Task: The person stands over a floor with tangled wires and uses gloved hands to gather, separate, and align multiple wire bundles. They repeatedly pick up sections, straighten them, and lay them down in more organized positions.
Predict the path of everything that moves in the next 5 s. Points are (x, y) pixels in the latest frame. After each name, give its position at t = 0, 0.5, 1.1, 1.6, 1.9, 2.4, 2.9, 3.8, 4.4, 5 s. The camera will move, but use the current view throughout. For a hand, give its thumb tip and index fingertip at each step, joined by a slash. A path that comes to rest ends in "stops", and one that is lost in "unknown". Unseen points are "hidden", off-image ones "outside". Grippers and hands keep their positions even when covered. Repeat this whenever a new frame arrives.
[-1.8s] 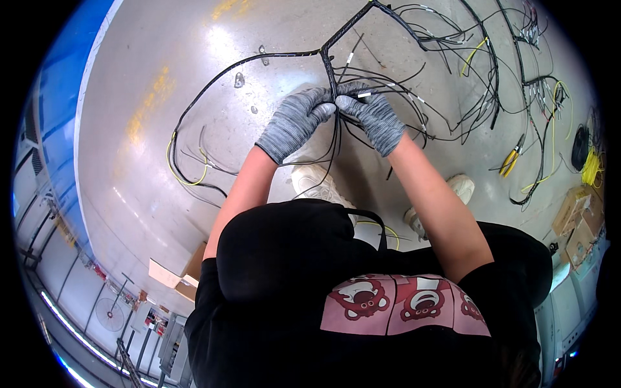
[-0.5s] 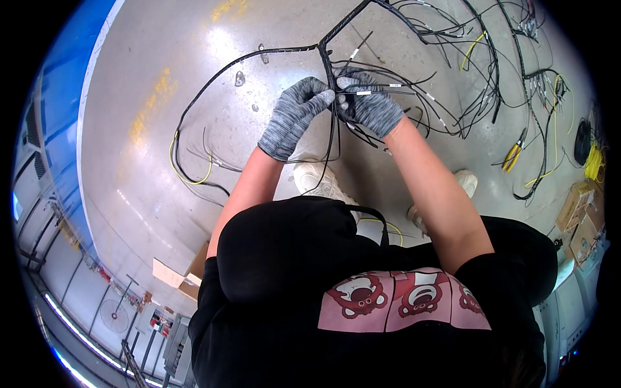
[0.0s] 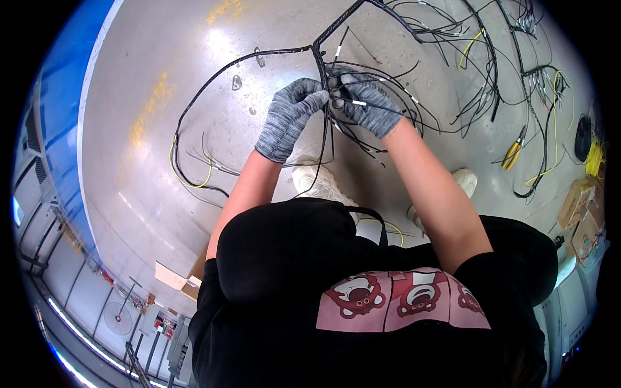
black branched wire harness: (322, 71) (323, 70) (328, 66) (329, 62) (326, 62) (329, 65) (331, 64) (335, 67) (336, 67) (339, 71)
left hand: (326, 93)/(326, 92) (325, 89)/(325, 86) (326, 87)/(334, 86) (330, 86)/(330, 81) (327, 82)/(327, 78) (330, 85)/(331, 83) (330, 93)/(326, 86) (333, 88)/(332, 82) (340, 97)/(332, 99) (363, 116)/(356, 109)
right hand: (341, 77)/(331, 73) (341, 74)/(336, 70) (358, 93)/(350, 79) (349, 100)/(341, 99) (364, 92)/(371, 87) (340, 85)/(340, 85) (347, 82)/(350, 74) (350, 86)/(355, 80) (351, 86)/(355, 80) (352, 97)/(351, 90)

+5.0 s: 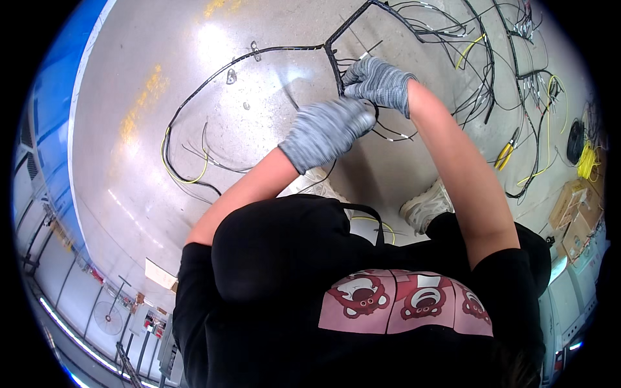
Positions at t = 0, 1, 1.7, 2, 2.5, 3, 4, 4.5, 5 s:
black branched wire harness: (336, 68) (330, 67) (326, 67) (322, 66) (324, 64) (321, 64) (325, 65) (321, 68) (322, 69)
left hand: (359, 113)/(352, 106) (332, 93)/(332, 87) (321, 89)/(323, 86) (319, 89)/(322, 86) (324, 87)/(325, 91) (325, 86)/(326, 88) (327, 88)/(326, 87) (320, 94)/(313, 92) (361, 123)/(353, 118)
right hand: (348, 94)/(347, 87) (342, 91)/(344, 82) (343, 101)/(337, 88) (341, 98)/(335, 86) (340, 98)/(334, 84) (344, 99)/(335, 80) (335, 87)/(335, 81) (332, 88)/(328, 79) (331, 94)/(333, 94)

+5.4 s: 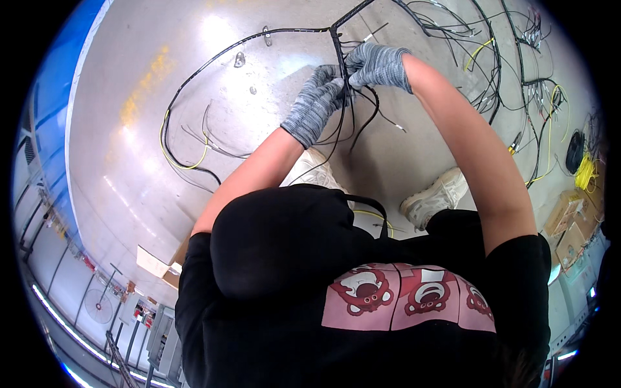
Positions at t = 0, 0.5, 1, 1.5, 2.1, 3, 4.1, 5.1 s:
black branched wire harness: (340, 54) (339, 52) (340, 52) (334, 50) (332, 53) (324, 51) (328, 43) (312, 50)
left hand: (341, 80)/(345, 75) (341, 82)/(343, 79) (336, 81)/(333, 73) (331, 80)/(328, 75) (330, 79)/(325, 81) (327, 79)/(316, 78) (322, 85)/(315, 83) (315, 87)/(314, 83)
right hand: (353, 83)/(345, 70) (353, 80)/(349, 64) (350, 78)/(347, 71) (353, 67)/(353, 53) (346, 87)/(348, 82) (328, 70)/(327, 77) (323, 70)/(319, 72) (317, 87)/(312, 82)

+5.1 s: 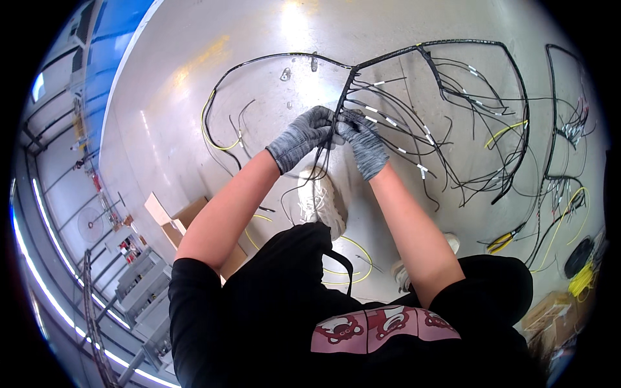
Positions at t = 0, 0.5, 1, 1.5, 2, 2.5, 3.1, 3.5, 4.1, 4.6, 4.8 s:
black branched wire harness: (345, 90) (339, 111) (341, 100) (342, 104) (340, 106) (342, 106) (345, 108) (347, 108) stops
left hand: (335, 126)/(337, 121) (337, 161)/(322, 161) (320, 143)/(327, 138) (326, 146)/(328, 138) (323, 144)/(326, 142) (323, 153)/(323, 138) (324, 144)/(324, 143) (326, 145)/(322, 136) (329, 145)/(331, 141) (323, 149)/(325, 140) (323, 149)/(325, 138)
right hand: (339, 125)/(338, 118) (326, 131)/(327, 141) (333, 141)/(328, 133) (338, 135)/(335, 132) (337, 130)/(333, 133) (336, 131)/(337, 137) (335, 141)/(335, 136) (335, 140)/(338, 144) (339, 146)/(344, 142) (337, 148)/(340, 143) (335, 148)/(337, 145)

